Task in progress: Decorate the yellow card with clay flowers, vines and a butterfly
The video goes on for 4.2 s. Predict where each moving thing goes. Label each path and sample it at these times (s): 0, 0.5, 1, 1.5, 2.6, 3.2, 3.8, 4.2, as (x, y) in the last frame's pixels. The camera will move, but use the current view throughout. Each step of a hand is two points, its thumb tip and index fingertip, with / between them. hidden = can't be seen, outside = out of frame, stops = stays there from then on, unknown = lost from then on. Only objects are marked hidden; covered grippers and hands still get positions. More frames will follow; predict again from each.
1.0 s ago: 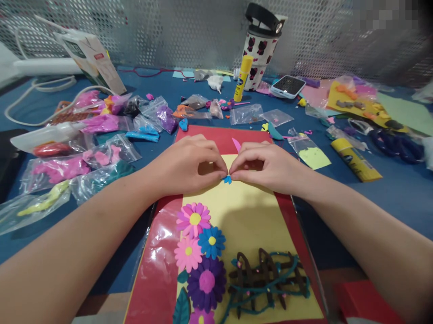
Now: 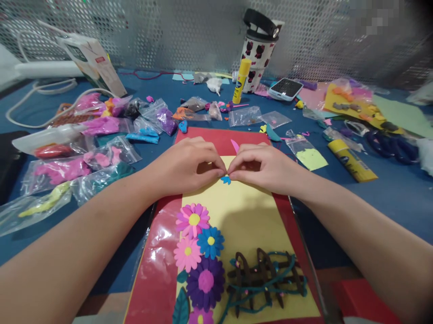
small blue clay butterfly: (226, 180) (224, 180) (224, 180) (226, 179) (220, 193) stops
clear bag of yellow clay: (39, 204) (39, 204) (39, 204) (39, 204) (39, 204) (39, 204) (39, 204) (30, 168)
left hand: (223, 172)/(224, 174) (215, 155)/(217, 158) (213, 152)/(215, 154) (214, 153)/(216, 153) (214, 154)/(216, 156) (217, 157)/(218, 158) unknown
right hand: (230, 174)/(228, 176) (237, 157)/(235, 159) (228, 174)/(225, 177) (232, 176)/(227, 179) (228, 191)/(225, 194) (227, 195)/(224, 197) (229, 179)/(223, 181) (234, 175)/(224, 176)

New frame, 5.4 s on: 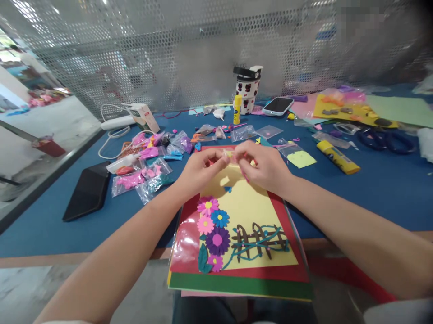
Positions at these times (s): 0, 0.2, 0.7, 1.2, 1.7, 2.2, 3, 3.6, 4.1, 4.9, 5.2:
clear bag of yellow clay: (227, 167) (226, 164) (227, 159) (228, 156) (215, 149) (203, 156) (206, 158) (202, 155) stops
left hand: (231, 158)/(226, 168) (228, 155)/(223, 168) (227, 158)/(225, 163) (227, 159)/(226, 158) (214, 153)/(212, 153) (216, 152)/(217, 140) (226, 155)/(231, 160) (217, 153)/(222, 157) (219, 154)/(223, 158) (219, 153)/(223, 157) (225, 184)/(230, 181)
right hand: (239, 159)/(230, 156) (234, 159)/(223, 158) (230, 159)/(228, 158) (231, 157)/(230, 160) (243, 142)/(243, 146) (232, 151)/(229, 144) (232, 158)/(228, 159) (234, 186)/(230, 189) (238, 184)/(233, 187) (239, 178)/(234, 180) (239, 164)/(234, 155)

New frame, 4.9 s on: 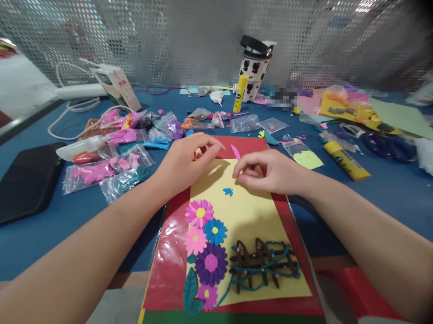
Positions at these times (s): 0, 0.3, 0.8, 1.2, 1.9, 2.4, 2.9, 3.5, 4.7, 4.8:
pink plastic sculpting tool: (237, 154) (240, 161) (235, 155) (242, 156) (271, 139) (287, 137) (261, 160) (255, 162) stops
left hand: (219, 146)/(222, 152) (224, 187)/(229, 182) (223, 188)/(230, 191) (223, 182)/(230, 188) (229, 186)/(237, 192) (222, 188)/(231, 192) (223, 191)/(230, 193) stops
right hand: (240, 180)/(233, 180) (240, 162)/(234, 149) (250, 155)/(237, 149) (241, 149)/(235, 147) (259, 133)/(257, 137) (263, 128)/(247, 143) (237, 178)/(243, 181) (232, 183)/(241, 192) stops

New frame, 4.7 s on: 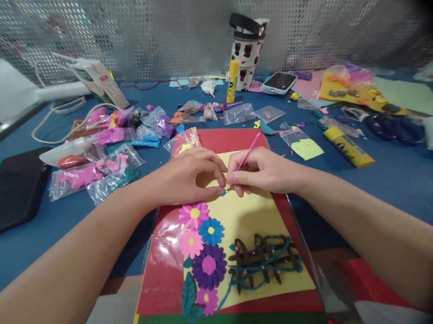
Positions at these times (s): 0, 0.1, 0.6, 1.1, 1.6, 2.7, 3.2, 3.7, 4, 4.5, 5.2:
small blue clay butterfly: (223, 193) (222, 193) (223, 192) (223, 192) (222, 191) (221, 157) (223, 155) (224, 158) (224, 157) (223, 164) (219, 188)
pink plastic sculpting tool: (246, 155) (247, 153) (246, 156) (245, 157) (247, 153) (253, 141) (254, 140) (255, 140) (255, 139) (257, 135) (250, 144)
left hand: (217, 189)/(224, 187) (217, 189)/(224, 187) (215, 190)/(223, 188) (214, 189)/(224, 188) (214, 187)/(225, 188) (211, 155)/(216, 154) (212, 156)/(218, 146) (215, 157)/(217, 155) (216, 159)/(219, 153) (216, 163)/(219, 162) (195, 155)/(212, 156)
right hand: (225, 179)/(234, 186) (225, 179)/(234, 186) (225, 182)/(235, 190) (226, 183)/(235, 192) (225, 181)/(235, 188) (228, 149)/(227, 148) (227, 153)/(227, 147) (228, 152)/(227, 147) (227, 151)/(228, 145) (233, 141)/(228, 137) (231, 135)/(223, 156)

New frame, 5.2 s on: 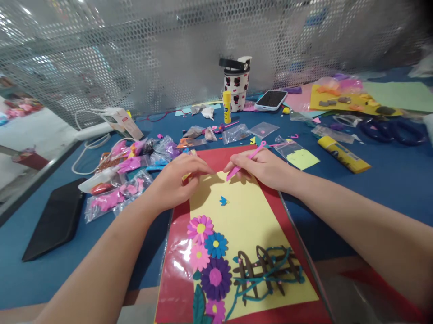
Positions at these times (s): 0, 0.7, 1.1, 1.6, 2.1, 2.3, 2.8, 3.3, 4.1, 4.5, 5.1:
pink plastic sculpting tool: (245, 162) hidden hidden hidden (237, 181) (236, 178) (240, 177) (242, 180) (240, 176) (241, 182) (246, 168)
clear bag of yellow clay: (187, 175) (214, 159) (221, 170) (213, 168) (203, 166) stops
left hand: (200, 175)/(215, 175) (208, 165)/(209, 163) (213, 167)/(210, 167) (210, 165)/(207, 167) (199, 163)/(197, 154) (201, 163)/(201, 152) (206, 164)/(207, 158) (205, 168)/(213, 165) (218, 180)/(223, 176) (219, 183)/(223, 177) (218, 177)/(219, 173)
right hand: (228, 157)/(224, 174) (232, 154)/(223, 162) (223, 170)/(216, 170) (226, 162)/(227, 165) (230, 191)/(227, 188) (227, 187)/(231, 186) (238, 181)/(229, 181) (239, 187)/(227, 184) (232, 181)/(228, 176) (229, 184)/(229, 180) (221, 179)/(217, 178)

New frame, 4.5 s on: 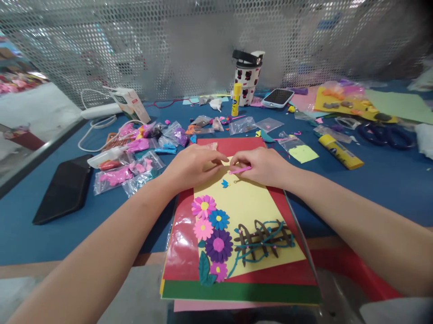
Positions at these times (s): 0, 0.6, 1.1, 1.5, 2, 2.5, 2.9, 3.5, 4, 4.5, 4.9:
small blue clay butterfly: (225, 184) (225, 184) (225, 184) (225, 184) (225, 184) (225, 184) (225, 184) (225, 184) (224, 185) (226, 156) (225, 152)
pink plastic sculpting tool: (243, 169) (253, 150) (245, 156) (250, 153) (251, 162) (247, 177) (246, 185) (247, 184) (244, 185) (250, 168) (292, 131)
left hand: (224, 166)/(227, 163) (226, 157)/(226, 155) (223, 156)/(225, 152) (220, 151)/(218, 150) (228, 157)/(227, 164) (214, 150)/(214, 152) (218, 154)/(217, 155) (217, 156)/(218, 158) (221, 163)/(218, 162) (228, 158)/(229, 163) (226, 156)/(227, 162)
right hand: (232, 169)/(232, 167) (228, 158)/(224, 160) (230, 168)/(218, 166) (232, 162)/(219, 154) (233, 157)/(228, 156) (242, 177)/(232, 177) (235, 186)/(232, 187) (236, 184)/(229, 185) (238, 182)/(229, 186) (233, 159)/(230, 159) (279, 111)/(250, 145)

